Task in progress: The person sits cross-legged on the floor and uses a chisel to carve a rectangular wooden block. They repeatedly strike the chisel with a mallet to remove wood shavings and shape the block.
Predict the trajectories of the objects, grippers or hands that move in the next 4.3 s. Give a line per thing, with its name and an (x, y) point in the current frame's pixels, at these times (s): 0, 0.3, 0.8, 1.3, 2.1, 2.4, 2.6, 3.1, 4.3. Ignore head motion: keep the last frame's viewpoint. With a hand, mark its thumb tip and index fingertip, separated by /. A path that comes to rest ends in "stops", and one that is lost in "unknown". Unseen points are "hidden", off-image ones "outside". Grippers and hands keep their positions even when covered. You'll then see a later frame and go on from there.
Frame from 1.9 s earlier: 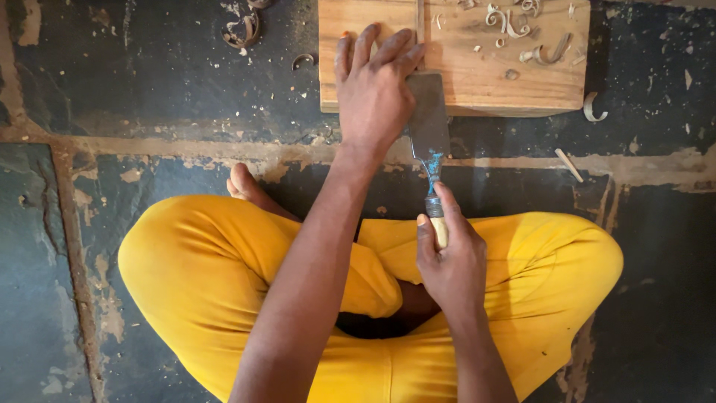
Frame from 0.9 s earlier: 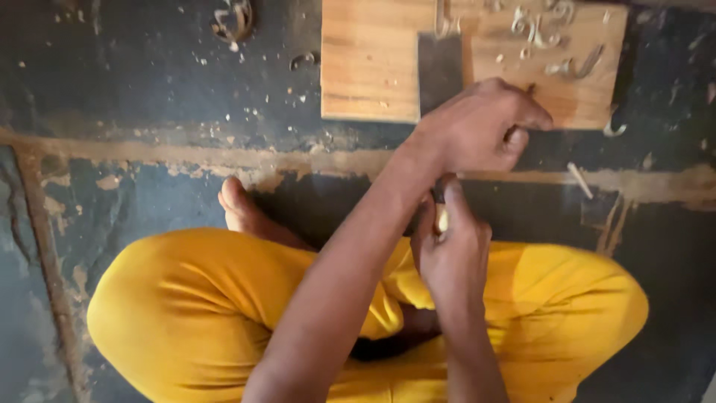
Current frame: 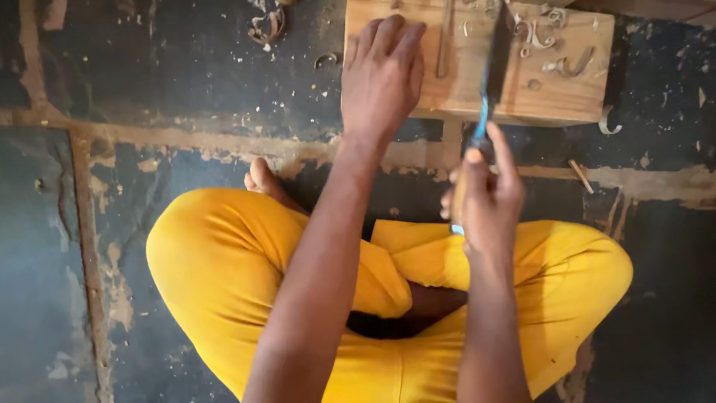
wide chisel with blue neck and wooden handle: (484, 112) (473, 160) (472, 161) (467, 164) (446, 166) (448, 163) (449, 172) (442, 112) (462, 170)
left hand: (413, 56)/(415, 26) (438, 93)/(448, 64) (422, 85)/(430, 57) (416, 82)/(439, 57) (410, 89)/(438, 55) (413, 87)/(438, 55) (439, 118)/(449, 103) (453, 99)/(453, 87) (424, 84)/(447, 47)
right hand: (465, 161)/(484, 131) (458, 217)/(474, 185) (454, 217)/(473, 185) (446, 219)/(467, 185) (434, 223)/(449, 193) (435, 221)/(451, 188) (432, 225)/(447, 191) (430, 176)/(446, 147) (448, 226)/(463, 198)

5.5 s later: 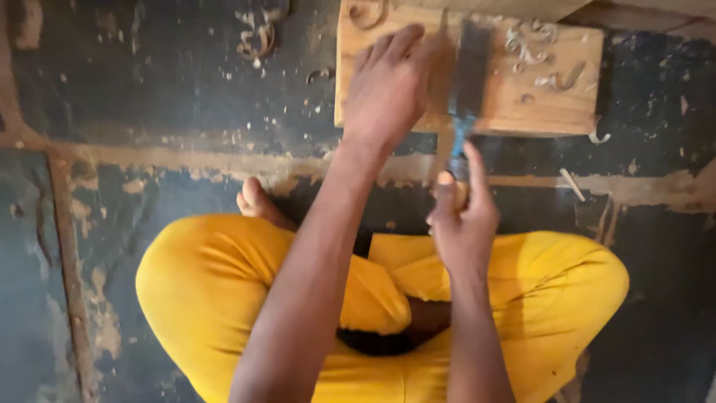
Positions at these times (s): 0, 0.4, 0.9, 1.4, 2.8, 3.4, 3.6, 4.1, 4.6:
wide chisel with blue neck and wooden handle: (464, 118) (460, 156) (459, 158) (459, 157) (440, 170) (435, 136) (433, 126) (430, 86) (502, 120)
thin wooden stick: (441, 43) (434, 46) (430, 61) (428, 60) (433, 51) stops
left hand: (419, 72)/(443, 35) (420, 58)/(427, 40) (427, 59)/(425, 47) (433, 60)/(423, 45) (428, 44)/(406, 38) (443, 153)/(442, 122) (458, 143)/(440, 120) (464, 84)/(435, 56) (427, 75)/(429, 47)
right hand: (445, 178)/(467, 145) (439, 212)/(463, 184) (439, 212)/(464, 184) (438, 211)/(464, 183) (425, 229)/(445, 199) (410, 224)/(428, 198) (407, 217)/(423, 203) (408, 160)/(425, 146) (472, 177)/(496, 138)

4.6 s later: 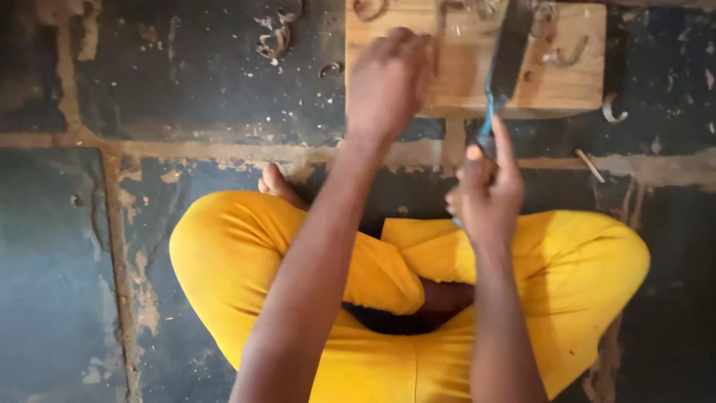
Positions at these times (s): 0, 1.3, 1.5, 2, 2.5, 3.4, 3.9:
wide chisel with blue neck and wooden handle: (497, 98) (487, 93) (521, 116) (511, 117) (495, 92) (449, 144) (446, 125)
thin wooden stick: (437, 38) (429, 29) (422, 27) (421, 24) (426, 26) (430, 36) (431, 33)
left hand: (423, 62)/(423, 36) (424, 75)/(429, 41) (421, 78)/(427, 44) (418, 72)/(426, 44) (425, 74)/(426, 36) (403, 68)/(423, 25) (428, 110)/(435, 87)
right hand: (470, 156)/(493, 118) (476, 157)/(494, 119) (494, 171)/(515, 136) (488, 168)/(506, 137) (478, 151)/(497, 119) (444, 203)/(455, 176) (434, 189)/(446, 156)

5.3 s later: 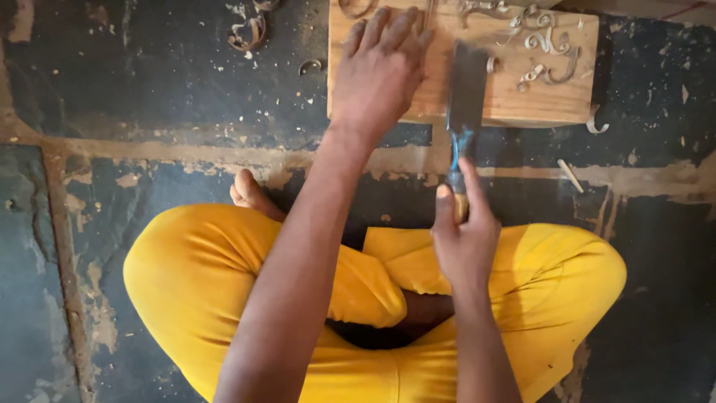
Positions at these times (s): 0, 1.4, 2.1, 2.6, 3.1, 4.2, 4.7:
wide chisel with blue neck and wooden handle: (462, 133) (433, 109) (425, 64) (458, 133) (458, 133) (427, 142) (423, 96)
thin wooden stick: (428, 25) hidden hidden (421, 13) (426, 21) (424, 18) (426, 3)
left hand: (421, 65)/(428, 24) (406, 77)/(431, 27) (438, 64)/(442, 48) (424, 70)/(425, 29) (419, 80)/(421, 25) (392, 72)/(422, 19) (423, 90)/(428, 59)
right hand: (447, 186)/(466, 158) (416, 169)/(427, 130) (413, 133)/(419, 101) (439, 189)/(457, 155) (442, 191)/(465, 158) (411, 203)/(428, 168) (406, 162)/(428, 120)

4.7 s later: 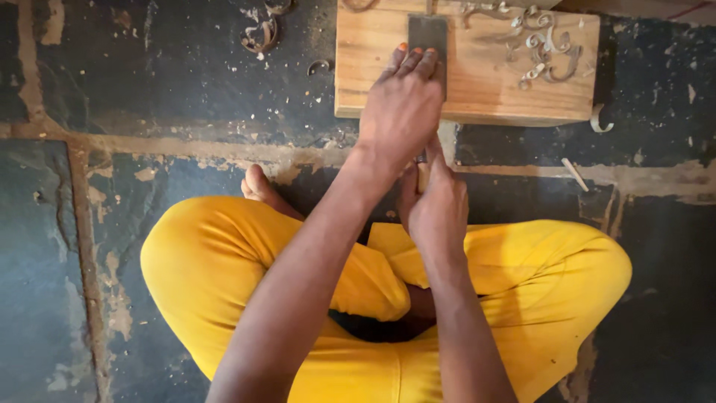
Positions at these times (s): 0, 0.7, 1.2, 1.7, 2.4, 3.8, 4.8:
wide chisel with blue neck and wooden handle: (426, 98) (423, 77) (467, 112) (455, 132) (455, 133) (438, 153) (431, 101)
thin wooden stick: (430, 8) (430, 21) (431, 30) (425, 18) (422, 22) (431, 24) (430, 16)
left hand: (427, 93)/(431, 63) (429, 73)/(433, 43) (418, 56)/(429, 10) (409, 76)/(423, 27) (406, 75)/(418, 30) (404, 71)/(427, 31) (434, 99)/(439, 60)
right hand: (409, 164)/(431, 123) (402, 152)/(423, 117) (434, 169)/(458, 139) (436, 189)/(457, 158) (434, 189)/(455, 156) (423, 213)/(440, 181) (415, 167)/(436, 133)

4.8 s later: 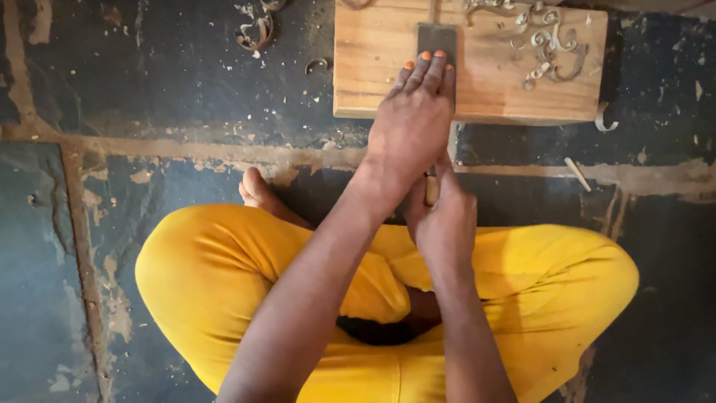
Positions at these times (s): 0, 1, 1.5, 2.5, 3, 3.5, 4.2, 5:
wide chisel with blue neck and wooden handle: (434, 106) (478, 101) (466, 139) stops
thin wooden stick: (435, 13) (435, 13) (441, 12) (457, 31) (448, 36) (446, 42) (440, 54) (442, 33)
left hand: (436, 104)/(442, 64) (421, 39)/(416, 7) (428, 40)/(418, 32) (450, 40)/(447, 22) (441, 38)/outside (437, 41)/outside (433, 27)/(432, 6) (426, 62)/(437, 41)
right hand: (417, 175)/(438, 140) (451, 162)/(474, 129) (445, 196)/(466, 165) (443, 196)/(463, 159) stops

